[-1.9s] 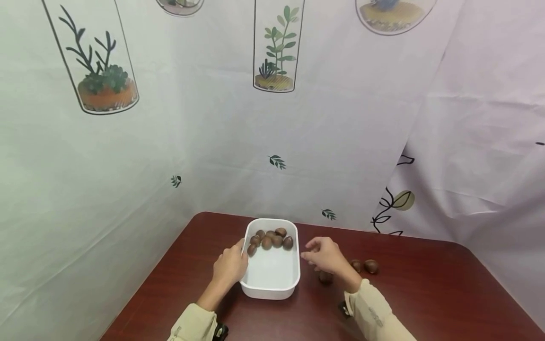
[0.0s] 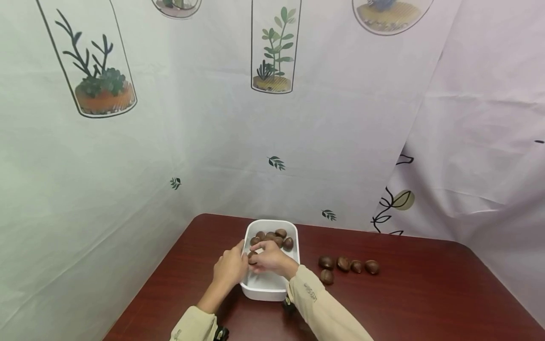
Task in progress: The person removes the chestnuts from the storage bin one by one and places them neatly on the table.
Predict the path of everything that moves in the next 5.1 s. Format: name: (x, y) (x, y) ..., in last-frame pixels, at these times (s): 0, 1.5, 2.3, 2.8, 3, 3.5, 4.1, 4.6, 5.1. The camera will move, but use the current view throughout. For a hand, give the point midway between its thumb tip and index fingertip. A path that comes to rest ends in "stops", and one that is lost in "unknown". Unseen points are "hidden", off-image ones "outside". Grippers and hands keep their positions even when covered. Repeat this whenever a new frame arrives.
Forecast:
brown chestnut: (253, 258) (329, 263) (341, 278) stops
right hand: (244, 260) (323, 266) (339, 283) (341, 283) (343, 280) (302, 253) (274, 241) (267, 240) (269, 242)

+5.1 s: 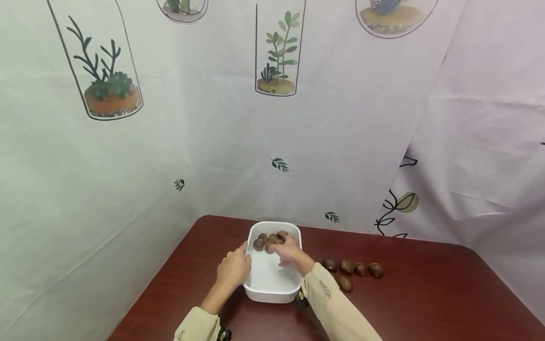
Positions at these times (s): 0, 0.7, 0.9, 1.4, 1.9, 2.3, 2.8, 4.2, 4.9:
brown chestnut: hidden (275, 249) (273, 249) (268, 254) (268, 255) (266, 255) (267, 256) (304, 257) (351, 272)
right hand: (272, 244) (268, 249) (268, 250) (263, 255) (261, 260) (260, 261) (261, 261) (298, 258) (347, 274)

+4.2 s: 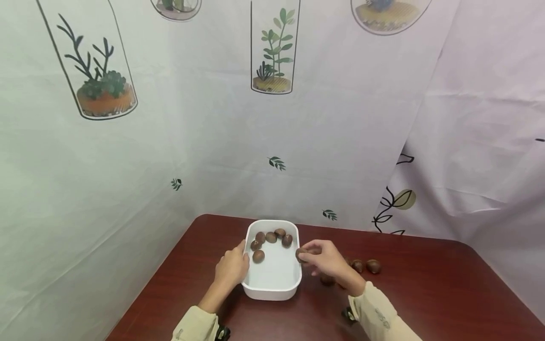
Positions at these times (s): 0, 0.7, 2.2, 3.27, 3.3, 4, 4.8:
brown chestnut: (301, 255) (348, 270) (361, 278) stops
right hand: (296, 256) (344, 272) (363, 281) (274, 259) (272, 259) (255, 257) (242, 268)

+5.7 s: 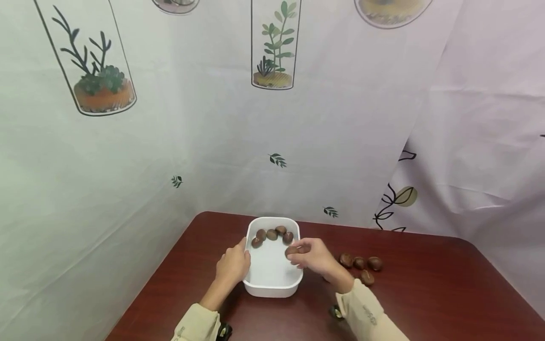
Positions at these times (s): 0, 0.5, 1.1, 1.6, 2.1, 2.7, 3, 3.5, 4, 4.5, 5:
brown chestnut: (291, 252) (344, 259) (363, 266) (366, 268) (374, 272) (380, 276) stops
right hand: (286, 256) (339, 260) (361, 270) (364, 270) (373, 273) (379, 279) (379, 280) (382, 281) (361, 260) (318, 242) (280, 236)

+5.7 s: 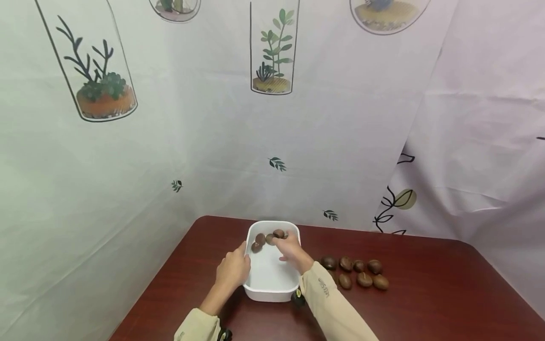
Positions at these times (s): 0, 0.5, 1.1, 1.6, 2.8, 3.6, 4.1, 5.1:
brown chestnut: (278, 233) (275, 233) (273, 247) (271, 253) (266, 254) (306, 264) (327, 277) (329, 290)
right hand: (270, 240) (271, 243) (267, 250) (263, 258) (256, 252) (303, 265) (323, 282) (328, 294)

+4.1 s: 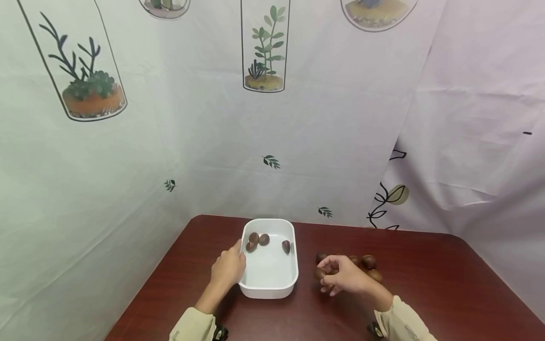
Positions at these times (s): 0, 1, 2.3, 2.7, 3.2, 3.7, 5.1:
brown chestnut: (321, 274) (324, 286) hidden hidden hidden hidden (329, 291)
dark brown chestnut: (286, 246) (286, 246) (286, 246) (282, 245) (277, 243) (272, 241) (262, 255)
right hand: (317, 278) (323, 290) (273, 248) (271, 247) (267, 246) (264, 252) (258, 260)

